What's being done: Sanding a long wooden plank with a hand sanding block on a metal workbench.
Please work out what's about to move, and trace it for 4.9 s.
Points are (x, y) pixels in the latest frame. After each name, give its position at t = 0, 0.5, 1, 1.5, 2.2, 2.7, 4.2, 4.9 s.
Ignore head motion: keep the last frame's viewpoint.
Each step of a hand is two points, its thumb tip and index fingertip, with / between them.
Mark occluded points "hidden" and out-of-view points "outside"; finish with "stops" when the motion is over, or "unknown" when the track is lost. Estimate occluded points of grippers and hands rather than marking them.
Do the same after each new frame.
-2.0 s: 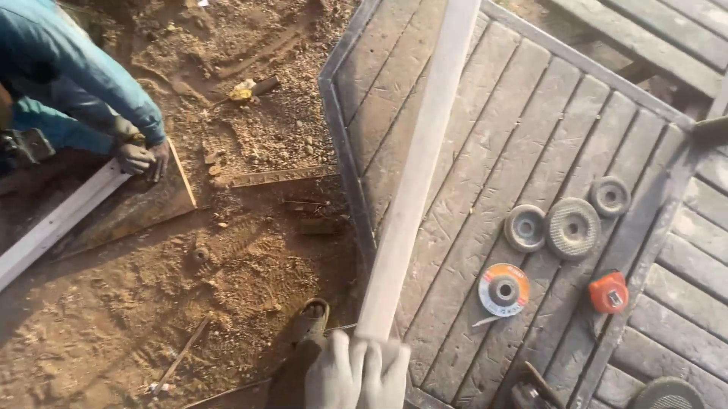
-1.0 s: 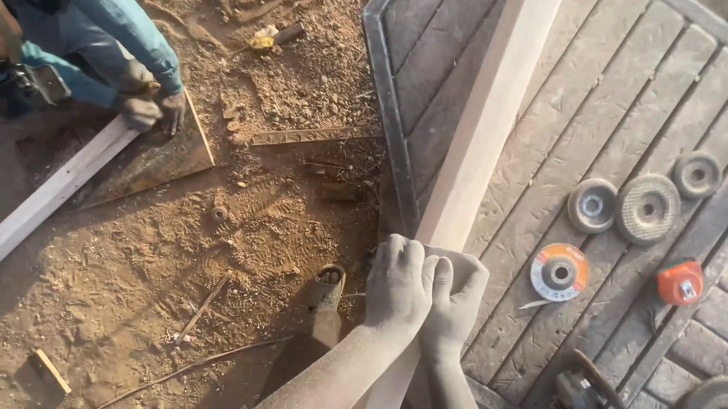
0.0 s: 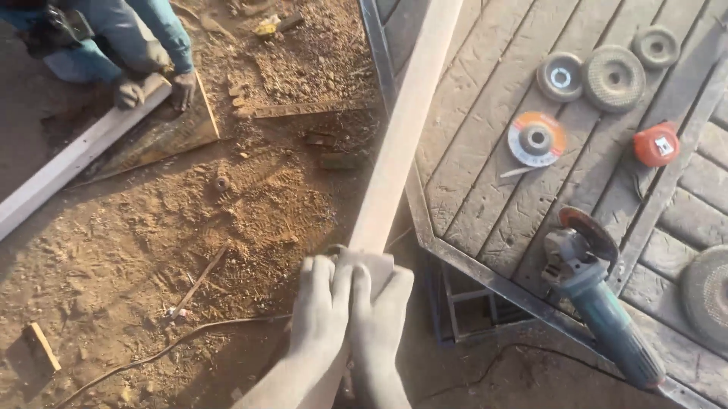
brown hand sanding block: (364, 273) (395, 205) (436, 60) (396, 191) (381, 357) (395, 351) (378, 379) outside
left hand: (352, 264)/(335, 282) (377, 192)/(363, 214) (423, 32)/(417, 62) (386, 190)/(384, 204) (365, 354)/(351, 367) (388, 336)/(351, 306) (353, 391)/(349, 397) outside
right hand: (361, 265)/(381, 271) (389, 195)/(405, 211) (438, 50)/(456, 73) (359, 171)/(356, 198) (383, 343)/(371, 354) (405, 344)/(415, 341) (364, 389)/(386, 393) outside

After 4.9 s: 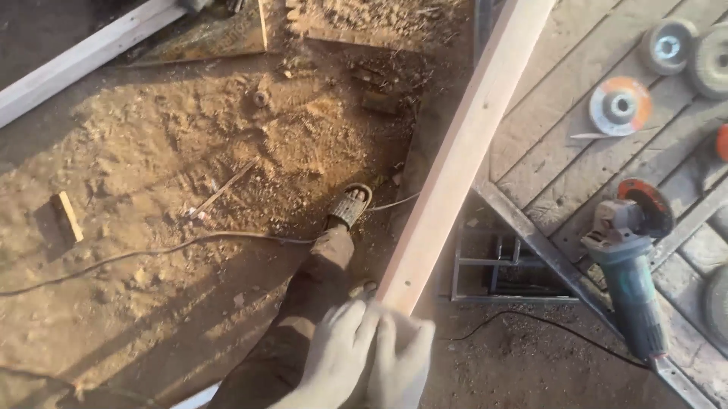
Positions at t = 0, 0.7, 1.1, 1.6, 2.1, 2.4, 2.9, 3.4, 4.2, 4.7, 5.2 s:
brown hand sanding block: (395, 322) (400, 319) (396, 334) (396, 338) (395, 344) (392, 359) (394, 365) (415, 320) (405, 334) (387, 365) (389, 356)
left hand: (369, 320)/(358, 335) (373, 307)/(364, 327) (375, 316)/(365, 333) (372, 327)/(360, 342) (376, 336)/(353, 353) (373, 349)/(350, 362) (385, 353)/(352, 322) (405, 320)/(370, 288) (388, 334)/(371, 294) (378, 357)/(357, 309) (379, 353)/(355, 307)
right hand: (379, 349)/(387, 362) (391, 310)/(397, 322) (393, 322)/(397, 330) (391, 336)/(394, 342) (392, 345)/(393, 358) (388, 354)/(392, 361) (389, 349)/(399, 352) (407, 314)/(415, 318) (398, 326)/(411, 322) (386, 355)/(397, 351) (388, 343)/(398, 338)

